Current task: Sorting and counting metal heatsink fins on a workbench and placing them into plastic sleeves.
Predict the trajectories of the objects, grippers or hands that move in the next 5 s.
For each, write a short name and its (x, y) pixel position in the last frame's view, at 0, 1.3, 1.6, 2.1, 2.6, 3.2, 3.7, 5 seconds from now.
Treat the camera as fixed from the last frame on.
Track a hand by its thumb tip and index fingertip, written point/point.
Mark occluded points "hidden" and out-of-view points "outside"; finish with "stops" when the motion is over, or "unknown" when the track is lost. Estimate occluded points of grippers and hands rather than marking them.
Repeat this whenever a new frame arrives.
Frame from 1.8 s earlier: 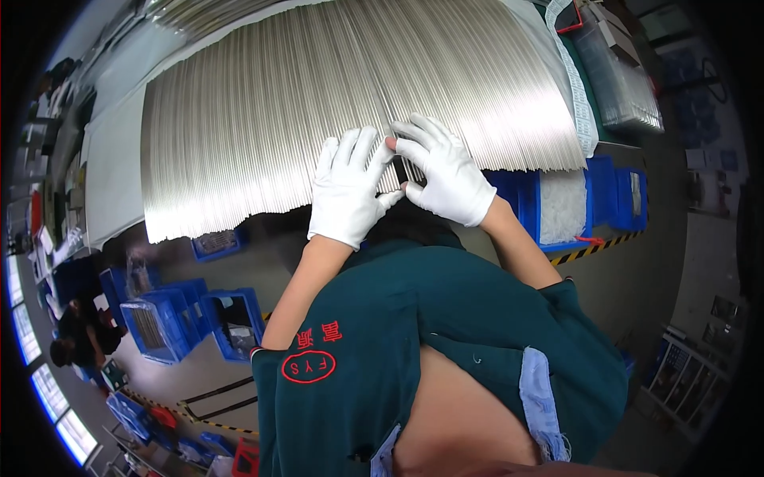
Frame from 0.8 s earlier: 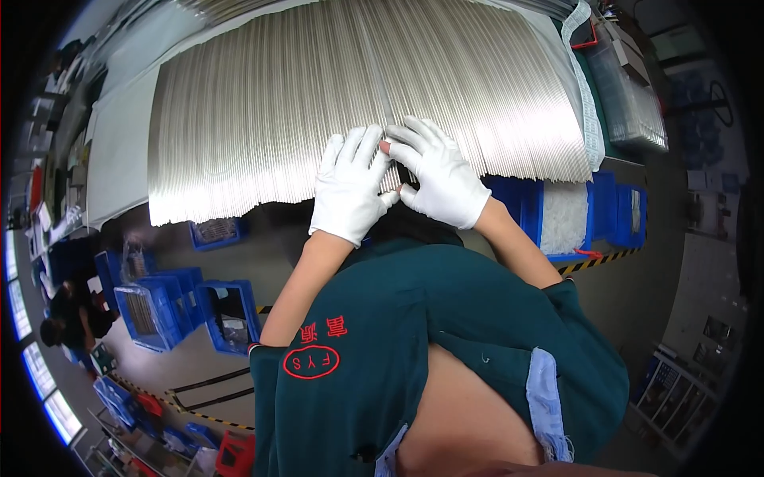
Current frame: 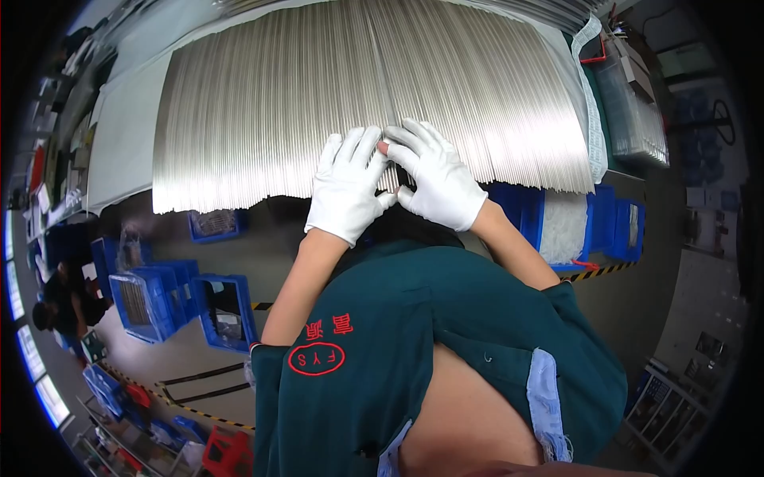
row of thin silver metal rods: (370, 95) (355, 98) (352, 97) (346, 97) (341, 97) (336, 97) (330, 98) (320, 101)
left hand: (393, 191)/(383, 146) (375, 185)/(364, 143) (372, 185)/(359, 142) (366, 186)/(355, 143) (361, 186)/(347, 144) (352, 186)/(339, 146) (344, 196)/(328, 158) (335, 202)/(349, 183)
right hand: (403, 184)/(389, 143) (387, 177)/(368, 139) (382, 176)/(363, 137) (377, 176)/(359, 138) (372, 179)/(352, 138) (364, 177)/(344, 138) (364, 177)/(338, 137) (348, 178)/(324, 142)

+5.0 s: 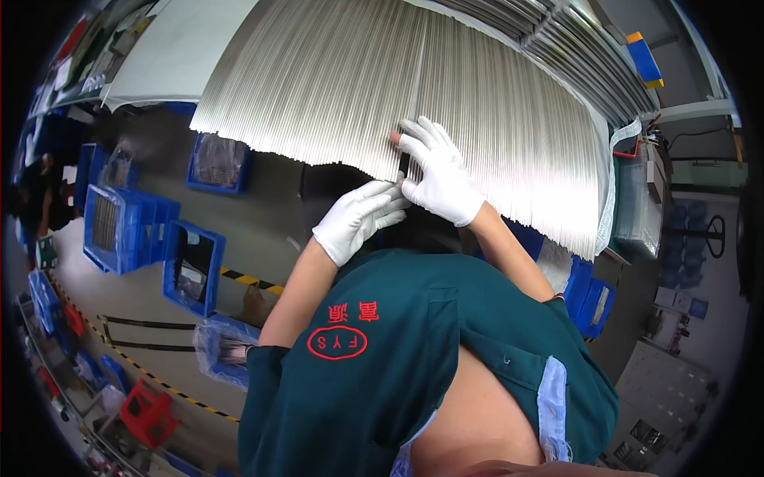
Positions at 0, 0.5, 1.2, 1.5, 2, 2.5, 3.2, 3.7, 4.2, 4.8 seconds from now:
row of thin silver metal rods: (411, 98) (405, 97) (400, 95) (393, 94) (399, 87) (411, 80) (393, 94) stops
left hand: (387, 194)/(400, 182) (385, 194)/(398, 181) (381, 191)/(395, 177) (380, 188)/(394, 175) (405, 186)/(421, 167) (398, 188)/(415, 169) (363, 194)/(377, 177) (364, 188)/(380, 172) (363, 187)/(378, 172) (358, 186)/(372, 169)
right hand: (405, 177)/(397, 135) (402, 175)/(390, 133) (397, 175)/(384, 130) (393, 170)/(379, 130) (429, 160)/(407, 119) (423, 158)/(405, 116) (389, 174)/(377, 129) (382, 168)/(364, 123) stops

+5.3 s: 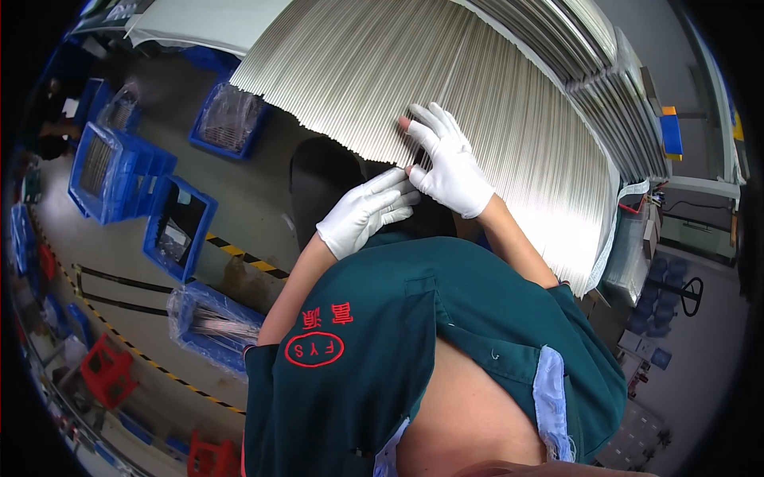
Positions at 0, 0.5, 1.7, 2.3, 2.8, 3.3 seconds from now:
row of thin silver metal rods: (450, 95) (450, 91) (453, 84) (449, 81) stops
left hand: (399, 187)/(407, 169) (391, 181)/(399, 165) (376, 178)/(386, 160) (369, 178)/(379, 159) (366, 175)/(376, 155) (363, 171)/(370, 150)
right hand: (413, 167)/(403, 117) (408, 161)/(398, 114) (395, 155)/(381, 109) (385, 154)/(367, 107) (381, 150)/(361, 104) (377, 147)/(356, 100)

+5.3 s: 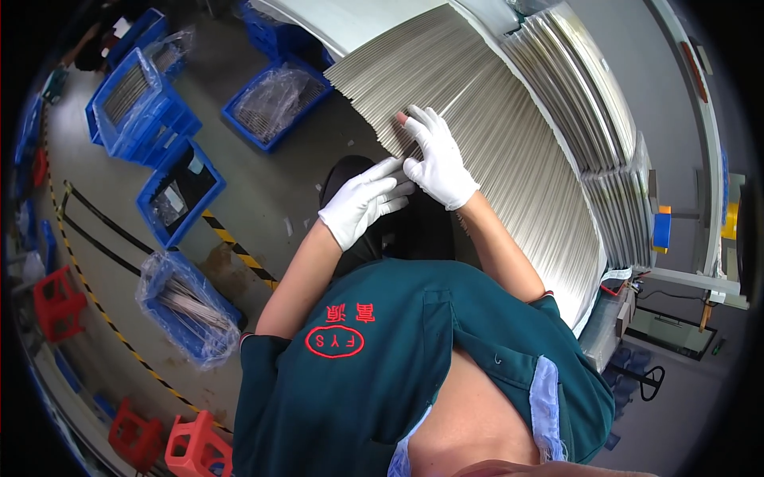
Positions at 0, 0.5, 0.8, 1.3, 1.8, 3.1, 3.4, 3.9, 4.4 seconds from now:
left hand: (391, 178)/(398, 160) (386, 172)/(391, 154) (386, 171)/(392, 151) (382, 169)/(389, 147) (377, 162)/(381, 141) (377, 148)/(382, 126) (371, 144)/(379, 124) (369, 140)/(375, 120) (366, 134)/(372, 115)
right hand: (406, 158)/(403, 117) (405, 152)/(401, 112) (400, 149)/(398, 109) (397, 144)/(394, 105) (391, 139)/(387, 100) (386, 127)/(383, 82) (383, 123)/(381, 80) (382, 119)/(381, 77) unknown

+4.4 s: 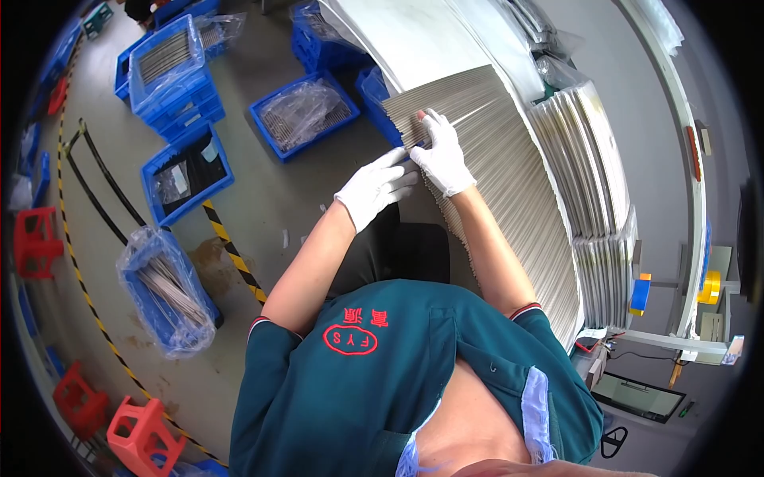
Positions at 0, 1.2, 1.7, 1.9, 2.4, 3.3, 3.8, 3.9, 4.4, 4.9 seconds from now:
left hand: (398, 167)/(405, 151) (395, 161)/(400, 143) (378, 168)/(395, 150) (377, 166)/(392, 151) (373, 167)/(388, 152) (366, 171)/(382, 155) (362, 173)/(380, 156) (362, 174)/(381, 156) (360, 174)/(378, 156) (357, 169)/(371, 153)

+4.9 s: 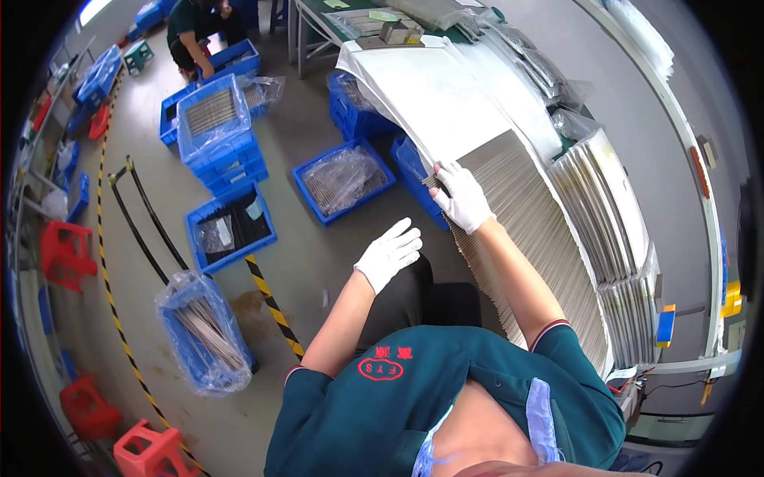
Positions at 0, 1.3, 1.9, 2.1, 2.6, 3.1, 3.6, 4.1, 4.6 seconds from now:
row of thin silver metal rods: (535, 231) (548, 265) (546, 266) (543, 265) (544, 262) (537, 255) (539, 250) (537, 243) (536, 231)
left hand: (397, 236)/(409, 221) (355, 269)/(356, 254) (348, 301)/(347, 287) (351, 316)/(351, 302) (361, 327)/(365, 315) (377, 232)/(377, 218) (414, 205)/(410, 185) stops
right hand: (431, 190)/(438, 170) (425, 182)/(432, 161) (423, 176)/(427, 157) (421, 175)/(426, 155) (426, 181)/(431, 161) (436, 149)/(441, 130) (442, 157)/(446, 140) (448, 178)/(452, 154) (402, 129)/(407, 106)

